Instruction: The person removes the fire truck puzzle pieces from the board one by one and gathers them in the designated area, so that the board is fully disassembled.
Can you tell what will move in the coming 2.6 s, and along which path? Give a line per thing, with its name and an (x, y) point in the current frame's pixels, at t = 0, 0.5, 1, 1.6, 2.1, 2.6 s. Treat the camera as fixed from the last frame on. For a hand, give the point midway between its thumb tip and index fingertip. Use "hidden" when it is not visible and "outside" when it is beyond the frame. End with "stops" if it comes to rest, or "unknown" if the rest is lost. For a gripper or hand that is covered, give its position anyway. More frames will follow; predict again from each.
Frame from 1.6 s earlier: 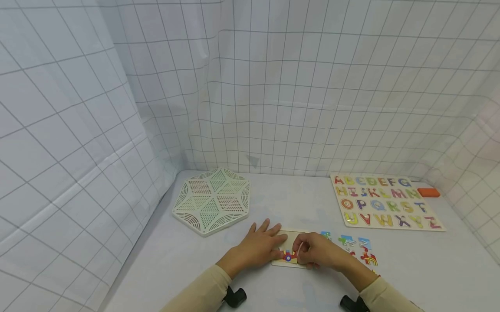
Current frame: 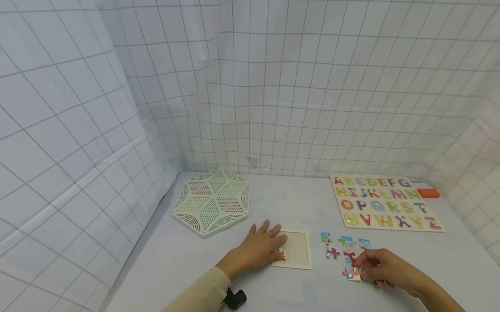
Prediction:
red and white fire truck puzzle piece: (281, 257) (281, 257) (281, 257) (282, 253) (290, 253) (330, 263)
right hand: (350, 270) (323, 247) (281, 242) (274, 250) (283, 247) (322, 255)

